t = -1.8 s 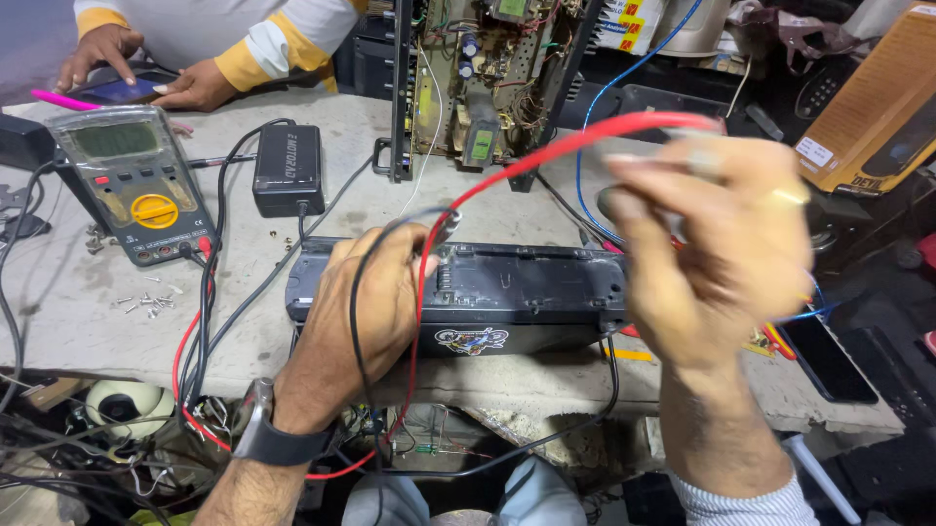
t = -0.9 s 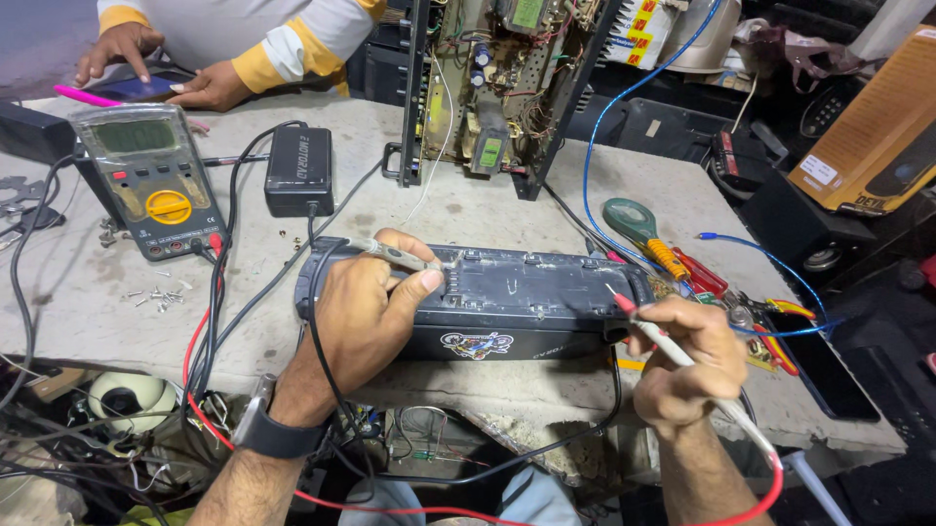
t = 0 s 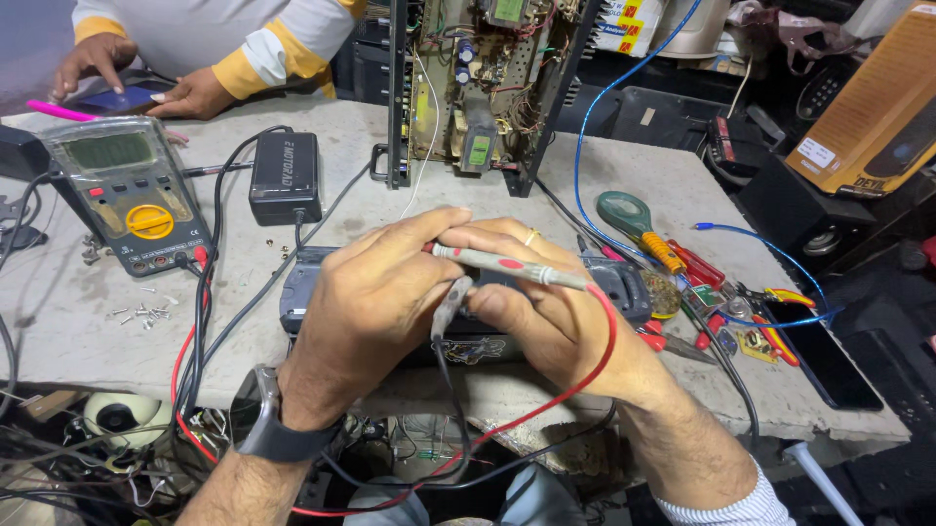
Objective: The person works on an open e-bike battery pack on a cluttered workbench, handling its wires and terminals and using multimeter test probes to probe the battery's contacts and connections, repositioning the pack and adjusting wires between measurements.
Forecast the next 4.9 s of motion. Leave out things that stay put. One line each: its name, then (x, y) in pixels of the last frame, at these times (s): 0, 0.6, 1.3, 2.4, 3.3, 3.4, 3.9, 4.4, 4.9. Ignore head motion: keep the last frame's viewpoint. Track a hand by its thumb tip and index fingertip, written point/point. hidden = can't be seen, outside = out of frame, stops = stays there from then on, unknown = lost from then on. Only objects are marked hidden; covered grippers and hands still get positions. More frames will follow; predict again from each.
red-lead multimeter probe: (505, 266) (378, 206) (415, 237) (435, 148) (402, 160) (394, 157) (370, 158) (333, 161) (338, 158)
black-lead multimeter probe: (452, 302) (658, 329) (598, 356) (572, 239) (652, 234) (651, 240) (658, 230) (654, 235) (652, 241)
black battery pack lid: (471, 288) (471, 288) (471, 288) (452, 243) (447, 241) (444, 237) (439, 239) (424, 241) (428, 239)
left hand: (463, 285)/(451, 265) (416, 236)/(410, 231) (439, 258)/(433, 258) (447, 207)/(415, 203) (418, 216)/(383, 227) (407, 215)/(375, 227) (389, 211)/(368, 225) (348, 219)/(328, 231) (352, 218)/(337, 232)
right hand: (478, 302)/(458, 246) (604, 287)/(613, 277) (563, 347)/(579, 328) (539, 235)/(553, 202) (623, 251)/(601, 221) (624, 242)/(597, 225) (629, 216)/(602, 208) (624, 222)/(598, 217) (627, 221)/(597, 228)

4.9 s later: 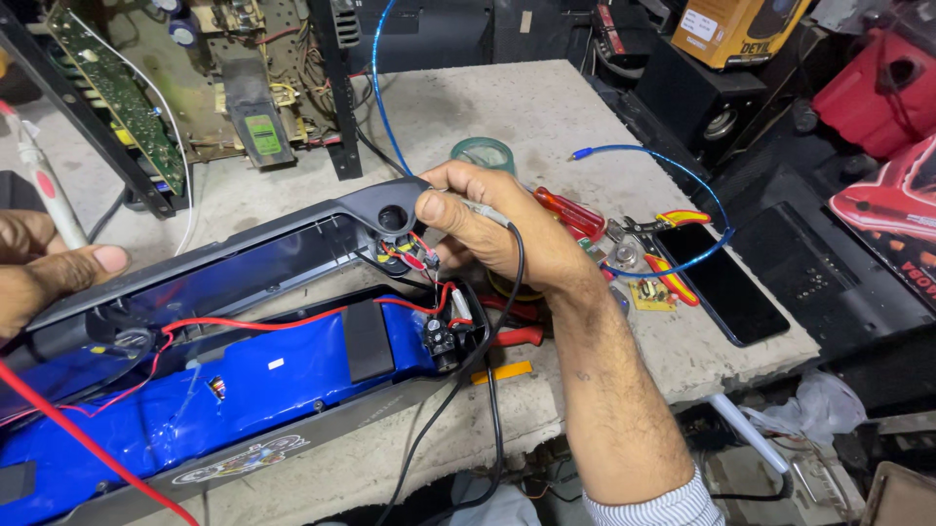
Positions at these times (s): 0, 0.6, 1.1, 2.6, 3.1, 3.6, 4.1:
red-lead multimeter probe: (48, 190) (73, 183) (80, 177) hidden hidden hidden (93, 189)
black-lead multimeter probe: (475, 209) (487, 205) (491, 202) (477, 215) (494, 219) (500, 223) (524, 209)
black battery pack lid: (190, 281) (194, 282) (194, 285) (243, 305) (285, 318) (280, 324) (221, 291)
left hand: (115, 264)/(103, 287) (142, 250)/(105, 284) (157, 249)/(118, 279) unknown
right hand: (422, 198)/(410, 205) (427, 192)/(419, 199) (431, 189)/(422, 196) (414, 197)/(427, 196) (431, 203)/(444, 203) (439, 214)/(455, 204) (475, 192)/(456, 190)

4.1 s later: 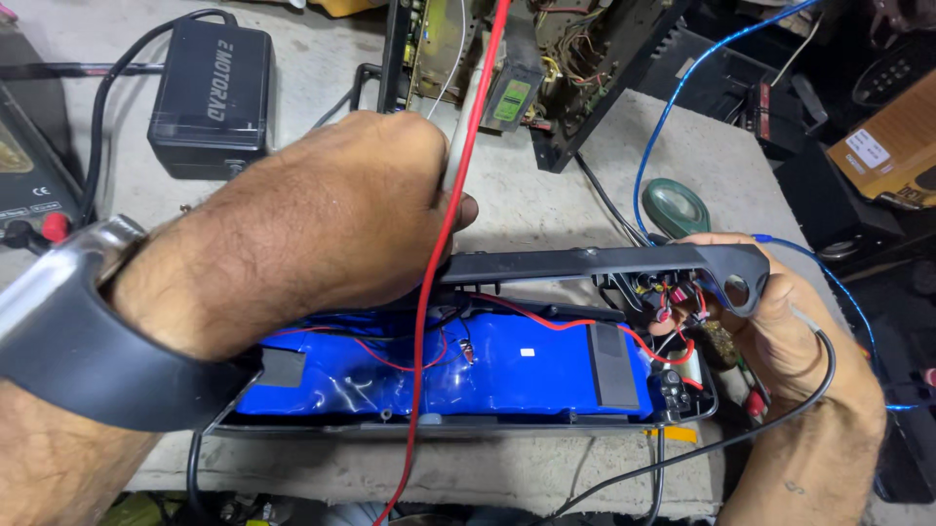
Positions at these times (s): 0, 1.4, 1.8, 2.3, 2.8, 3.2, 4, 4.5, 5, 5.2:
red-lead multimeter probe: (462, 139) (362, 22) outside outside outside outside (246, 242) (353, 273) (391, 251) (403, 242)
black-lead multimeter probe: (800, 314) (740, 290) (724, 278) (726, 273) (726, 272) (739, 278) (735, 312) (721, 329) (721, 319) (723, 320)
black battery pack lid: (490, 269) (480, 247) (466, 239) (460, 234) (455, 230) (457, 233) (474, 319) (463, 334) (466, 326) (465, 325)
left hand: (467, 211)/(408, 224) (436, 116)/(405, 140) (353, 60)/(353, 99) (276, 7)/(291, 35) (295, 15)/(300, 38) (310, 28)/(328, 52) (335, 286)/(334, 282) (417, 339)/(395, 334) (443, 312)/(392, 292) (448, 306)/(402, 285)
right hand: (784, 286)/(689, 249) (727, 261)/(649, 278) (704, 245)/(642, 267) (716, 236)/(627, 249) (719, 235)/(629, 253) (723, 238)/(637, 251) (703, 386)/(657, 279) (690, 408)/(657, 289) (688, 408)/(656, 286) (695, 404)/(662, 285)

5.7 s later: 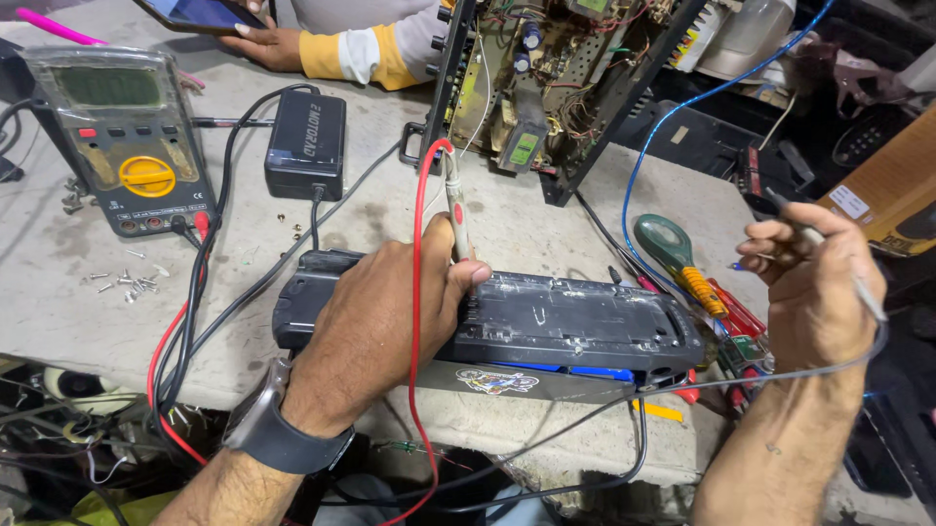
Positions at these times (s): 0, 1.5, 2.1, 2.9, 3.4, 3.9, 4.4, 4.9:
red-lead multimeter probe: (458, 216) (459, 192) (459, 196) (467, 190) (456, 198) (463, 208) (457, 188) (452, 182)
black-lead multimeter probe: (826, 251) (554, 221) (546, 222) (540, 235) (528, 249) (674, 243) (670, 395) (556, 371)
black battery pack lid: (490, 314) (486, 307) (486, 307) (486, 307) (477, 320) (493, 302) (490, 256) (490, 246)
left hand: (484, 267)/(446, 265) (463, 254)/(446, 239) (473, 251)/(446, 234) (475, 281)/(487, 208) (450, 389)/(481, 205) (453, 360)/(483, 192) (472, 274)/(463, 170) (468, 253)/(455, 174)
right hand: (814, 263)/(771, 230) (497, 252)/(505, 272) (486, 261)/(497, 265) (481, 270)/(504, 283) (478, 283)/(492, 285) (639, 232)/(600, 252) (614, 344)/(619, 324) (526, 348)/(541, 323)

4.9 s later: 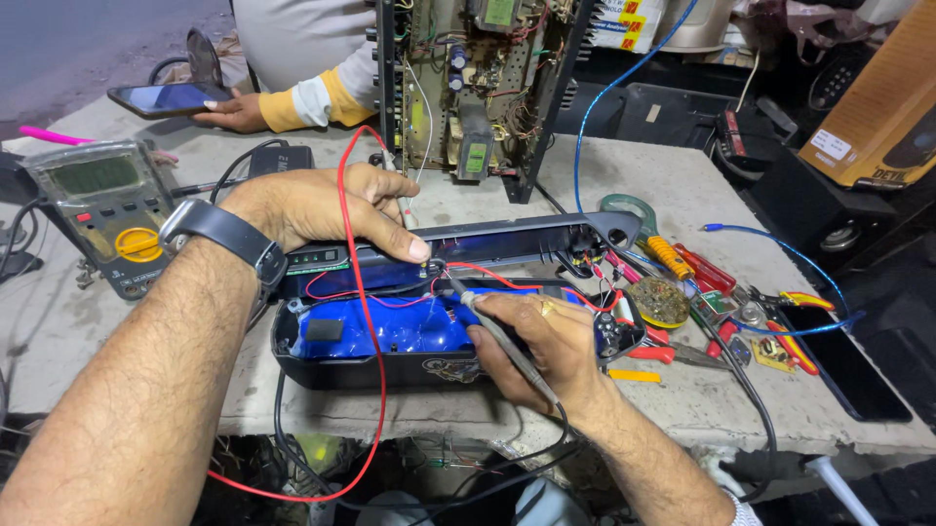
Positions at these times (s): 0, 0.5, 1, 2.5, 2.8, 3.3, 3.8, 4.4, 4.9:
red-lead multimeter probe: (398, 197) (400, 197) (400, 204) (392, 178) (400, 202) (397, 193) (397, 193) (395, 176) (395, 185)
black-lead multimeter probe: (505, 343) (509, 347) (489, 346) (505, 332) (504, 332) (500, 333) (506, 328) (503, 319) (492, 329)
black battery pack lid: (453, 248) (450, 250) (433, 254) (477, 241) (463, 248) (460, 246) (457, 247) (487, 233) (477, 240)
left hand: (416, 255)/(407, 190) (410, 258)/(406, 193) (396, 261)/(408, 207) (424, 254)/(409, 183) (420, 259)/(406, 187) (418, 257)/(405, 191) (416, 260)/(404, 191) (428, 248)/(417, 178) (426, 249)/(411, 185)
right hand: (478, 329)/(482, 303) (478, 331)/(493, 314) (463, 337)/(477, 318) (471, 321)/(478, 295) (474, 331)/(480, 301) (470, 330)/(480, 304) (472, 330)/(479, 297) (472, 317)/(472, 281) (462, 328)/(464, 294)

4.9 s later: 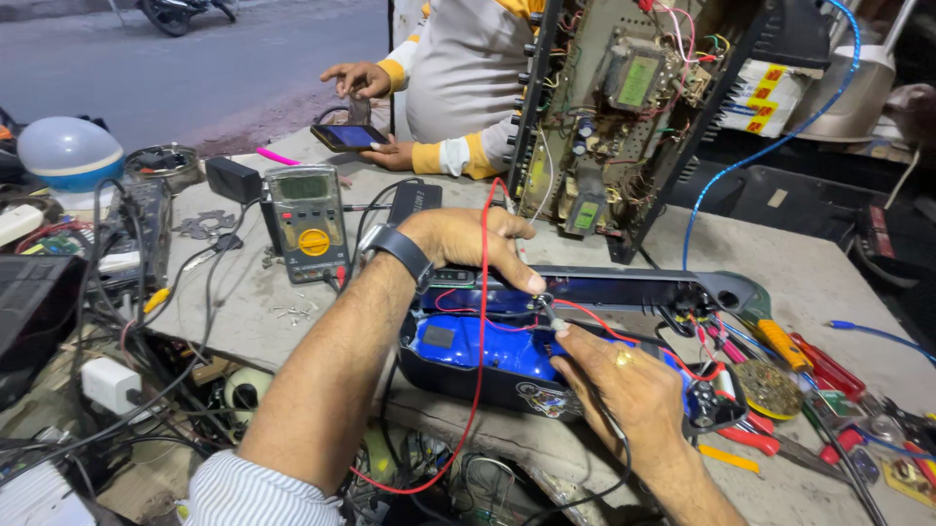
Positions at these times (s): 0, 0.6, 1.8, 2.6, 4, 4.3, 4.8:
red-lead multimeter probe: (515, 231) (518, 236) (514, 237) (511, 235) (498, 257) (501, 256) (507, 256)
black-lead multimeter probe: (585, 373) (597, 374) (575, 382) (596, 380) (803, 457) (809, 459) (808, 400)
black battery pack lid: (578, 292) (568, 294) (563, 297) (574, 300) (537, 304) stops
left hand: (534, 290)/(526, 233) (527, 293)/(522, 241) (528, 300)/(525, 242) (532, 297)/(524, 239) (489, 301)/(501, 254) (496, 301)/(504, 254) (506, 305)/(510, 254)
right hand: (556, 367)/(565, 334) (565, 372)/(571, 337) (561, 359)/(559, 347) (565, 356)/(566, 341) (775, 432)/(811, 413) (779, 430)/(816, 412) (785, 372)/(773, 352)

